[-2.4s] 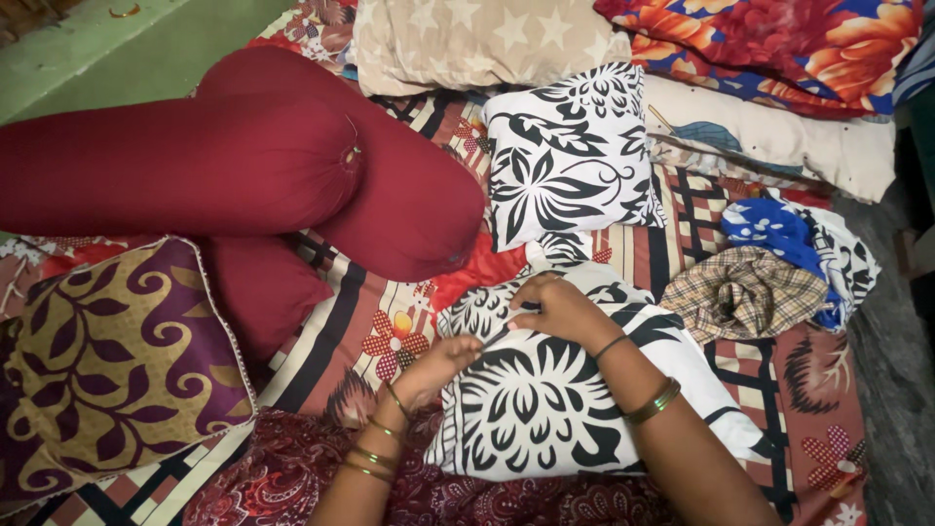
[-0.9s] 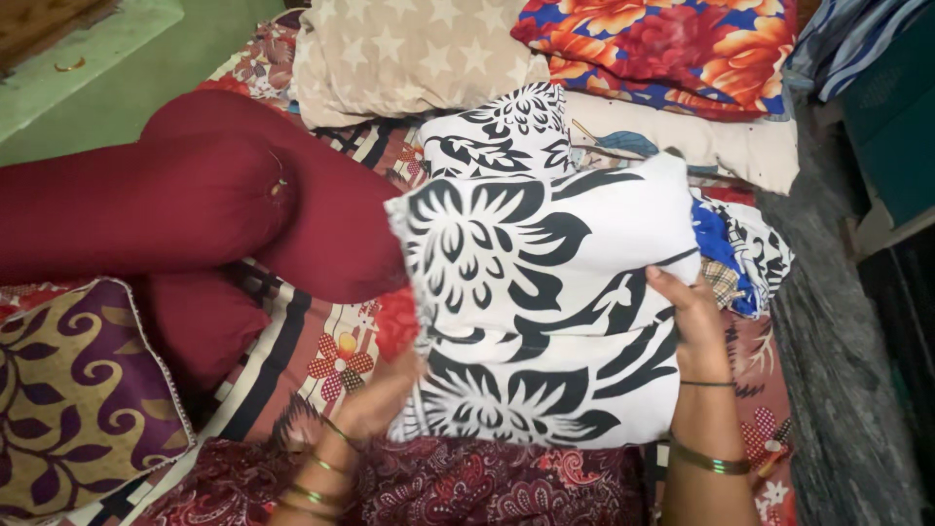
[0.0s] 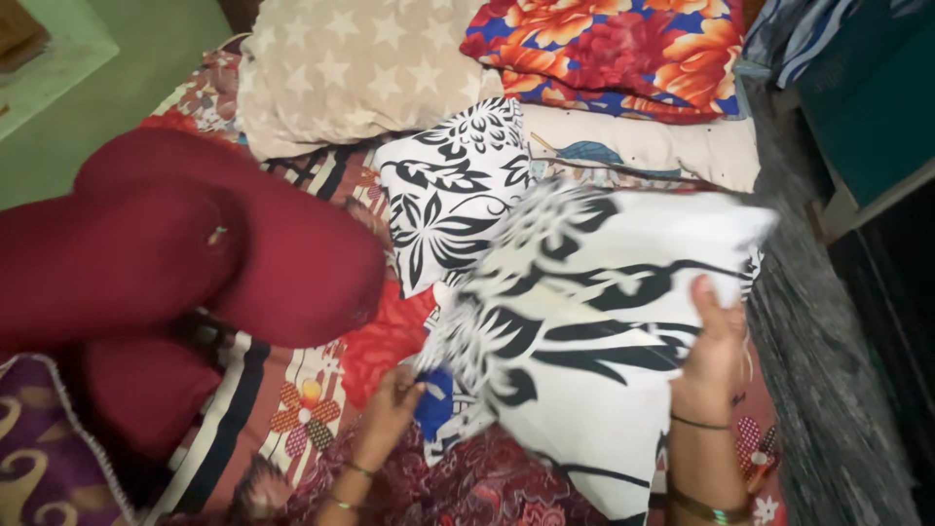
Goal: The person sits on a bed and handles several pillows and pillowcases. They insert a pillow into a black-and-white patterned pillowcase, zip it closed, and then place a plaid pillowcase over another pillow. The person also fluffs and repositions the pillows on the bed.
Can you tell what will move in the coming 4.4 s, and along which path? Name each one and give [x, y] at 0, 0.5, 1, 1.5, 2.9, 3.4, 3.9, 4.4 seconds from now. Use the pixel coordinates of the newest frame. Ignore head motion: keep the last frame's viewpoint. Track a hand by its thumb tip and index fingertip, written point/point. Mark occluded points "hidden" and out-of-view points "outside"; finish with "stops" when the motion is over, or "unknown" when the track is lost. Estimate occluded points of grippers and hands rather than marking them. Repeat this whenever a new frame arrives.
large black-and-white floral pillow: [592, 321] [693, 159] [574, 77] [275, 231] stops
purple and gold leaf-print pillow: [47, 446] [47, 446] [47, 446] [47, 446] [47, 446] [47, 446] outside outside
blue polka-dot and floral pillowcase: [689, 253] [689, 253] [689, 253] [694, 267] [234, 418] stops
crumpled black-and-white pillowcase: [446, 394] [323, 392] stops
left hand: [421, 385]/[408, 368] [497, 364]/[485, 328] [492, 367]/[482, 331] [488, 369]/[479, 334] [228, 373]/[219, 350] [104, 415]/[104, 402] outside [11, 479]/[13, 493]
right hand: [699, 277]/[712, 250] [800, 123]/[814, 112] [548, 169]/[571, 131] [648, 300]/[687, 267] [393, 353]/[390, 304] [73, 444]/[32, 384] outside [69, 444]/[93, 372]

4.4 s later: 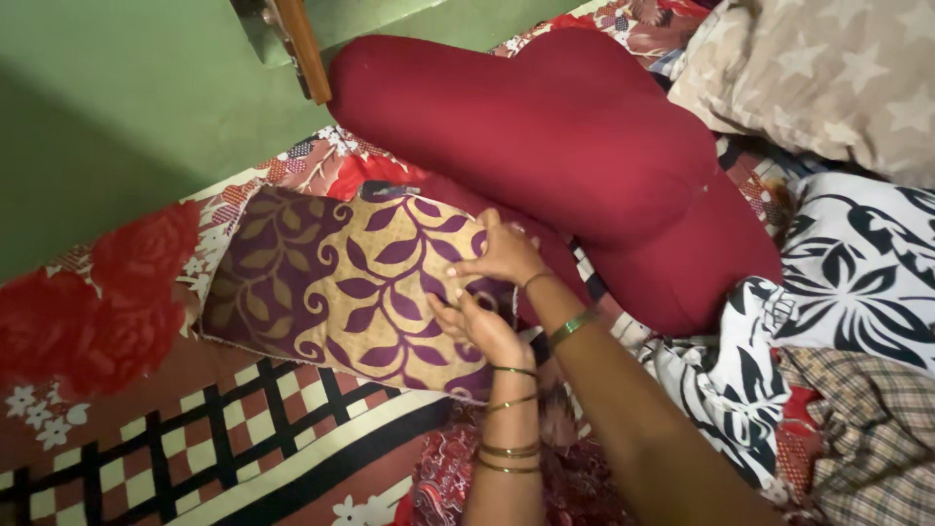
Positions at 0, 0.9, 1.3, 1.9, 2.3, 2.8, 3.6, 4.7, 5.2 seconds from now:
beige plaid pillowcase: [869, 431] hidden hidden [872, 419] outside [660, 265] [880, 356] [658, 386] [631, 365]
purple and gold leaf-print pillow: [358, 289] [929, 295] [886, 373] [757, 402] [805, 404] [815, 424] stops
left hand: [457, 290]/[430, 293] [594, 273]/[590, 246] [683, 308]/[704, 308] [679, 333]/[651, 296] [693, 317]/[655, 256] [679, 350]/[656, 286] [694, 309]/[678, 265] [581, 286]/[602, 273] [563, 258]/[566, 247]
right hand: [458, 276]/[483, 228] outside outside [896, 452]/[893, 450] outside [880, 351]/[879, 306] outside [765, 393]/[798, 347] [731, 326]/[721, 330]

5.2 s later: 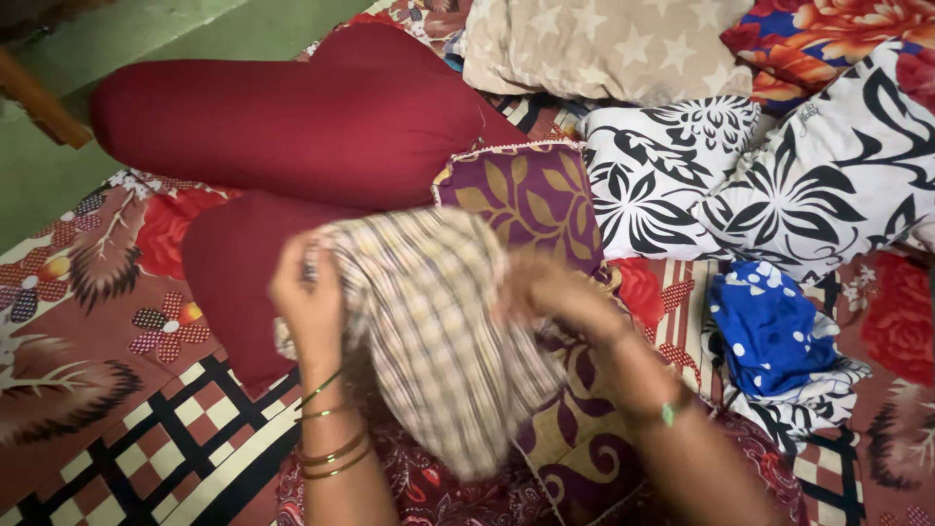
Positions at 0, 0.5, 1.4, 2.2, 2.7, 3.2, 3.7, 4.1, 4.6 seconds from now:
beige plaid pillowcase: [435, 329] [403, 89] [388, 131] [409, 174] [356, 159] [350, 143] [370, 147] [382, 193] [385, 181]
purple and gold leaf-print pillow: [562, 329] [562, 329] [562, 329] [562, 329] [540, 318] [530, 336] [738, 265] [710, 373] [723, 438]
left hand: [326, 249]/[327, 238] [358, 237]/[310, 200] [316, 239]/[313, 222] [252, 267]/[243, 251] [317, 241]/[314, 241] [376, 245]/[376, 258] [384, 237]/[396, 238] [299, 283]/[366, 256] [396, 291]/[402, 283]

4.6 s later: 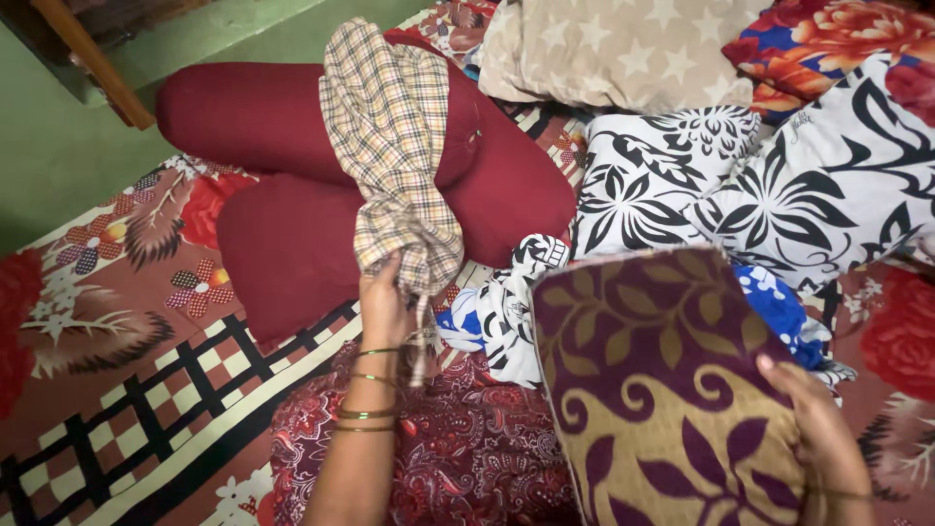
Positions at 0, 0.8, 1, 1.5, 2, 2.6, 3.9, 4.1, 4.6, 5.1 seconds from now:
beige plaid pillowcase: [392, 161] [452, 176] [487, 203] [474, 188] [504, 221] [525, 227] [601, 245] [640, 124] [591, 199] [588, 205]
purple and gold leaf-print pillow: [679, 402] [721, 412] stops
left hand: [395, 256]/[401, 250] [477, 298]/[488, 275] [474, 322]/[485, 301] [588, 338]/[564, 271] [538, 364]/[559, 351] [495, 390]/[535, 355] [499, 130]/[514, 136] outside [487, 269]/[498, 251] [569, 313]/[575, 295]
right hand: [762, 360]/[749, 365] [580, 268]/[580, 250] [641, 250]/[643, 233] [597, 264]/[600, 247] [663, 252]/[657, 221] [704, 246]/[700, 229] [867, 142]/[837, 141] outside/[934, 42] [729, 274]/[721, 269] [723, 270]/[719, 262]

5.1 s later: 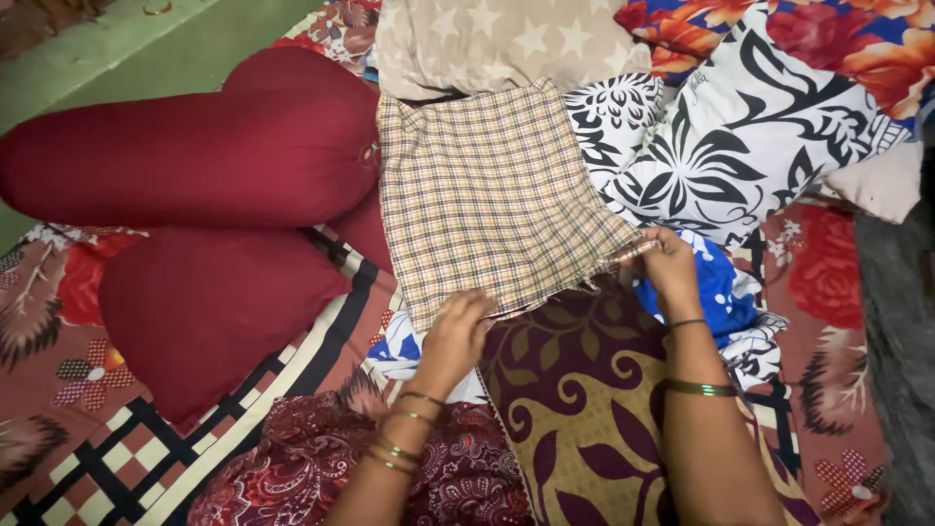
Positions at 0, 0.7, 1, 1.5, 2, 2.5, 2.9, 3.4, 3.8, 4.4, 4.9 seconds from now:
beige plaid pillowcase: [489, 205] [484, 197] [492, 190] [481, 168] [485, 164] [515, 190] [544, 211] [511, 260] [506, 262] [526, 272] [540, 272]
purple and gold leaf-print pillow: [592, 409] [596, 417] [646, 415] [731, 403] [645, 404] [642, 409] [658, 393] [651, 439] [651, 439] [651, 439] [660, 448]
left hand: [486, 323]/[489, 302] [510, 234]/[515, 230] [505, 228]/[505, 225] [523, 224]/[543, 210] [553, 193]/[576, 177] [509, 270]/[550, 243] [509, 344]/[528, 315] [551, 407]/[561, 381] [550, 400]/[568, 380] [511, 399]/[504, 386] [542, 413]/[540, 401]
right hand: [636, 245]/[631, 238] [617, 319]/[632, 310] [675, 332]/[706, 306] [763, 365]/[828, 287] [638, 375]/[681, 268] [655, 314]/[684, 253] [708, 274]/[730, 219] [607, 297]/[626, 241] [623, 272]/[611, 260] [718, 369]/[717, 363] [734, 380]/[713, 370]

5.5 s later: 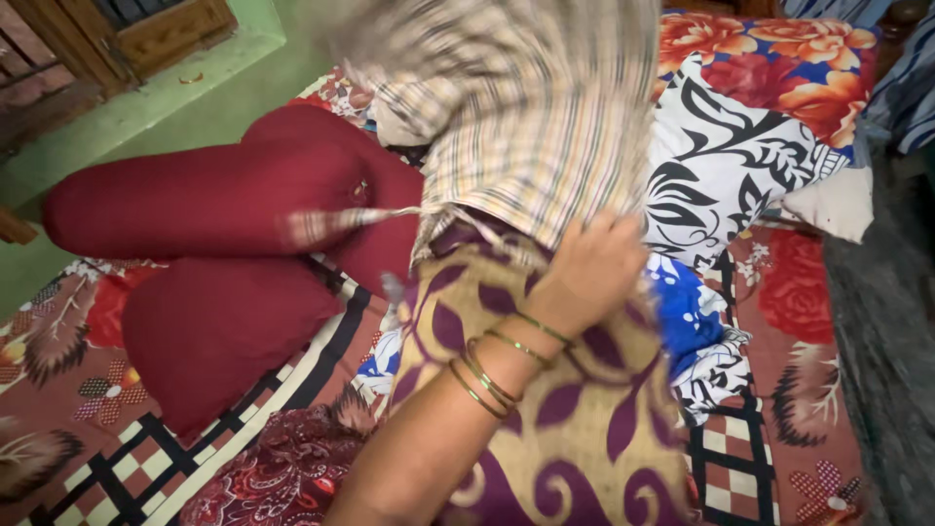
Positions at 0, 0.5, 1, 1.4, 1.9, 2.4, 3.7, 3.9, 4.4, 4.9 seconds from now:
beige plaid pillowcase: [533, 124] [522, 263] [533, 268] [529, 265] [525, 267] [537, 277] [554, 247] [554, 254] [552, 258] [537, 264]
purple and gold leaf-print pillow: [548, 380] [531, 431] [628, 417] [600, 432] stops
left hand: [635, 263]/[631, 254] [520, 349]/[525, 322] [493, 355]/[492, 344] [512, 356]/[506, 337] [513, 371]/[514, 356] [486, 387]/[478, 365] [517, 304]/[535, 306] [510, 309]/[530, 312] [504, 341]/[502, 330] [506, 357]/[503, 338]
right hand: [691, 332]/[667, 323] [698, 324]/[673, 318] [735, 325]/[702, 321] [607, 322]/[596, 291] [574, 319]/[567, 280] [648, 329]/[651, 324] [557, 324]/[549, 307] [540, 324]/[535, 305] [541, 323]/[555, 311] [539, 348]/[547, 329]

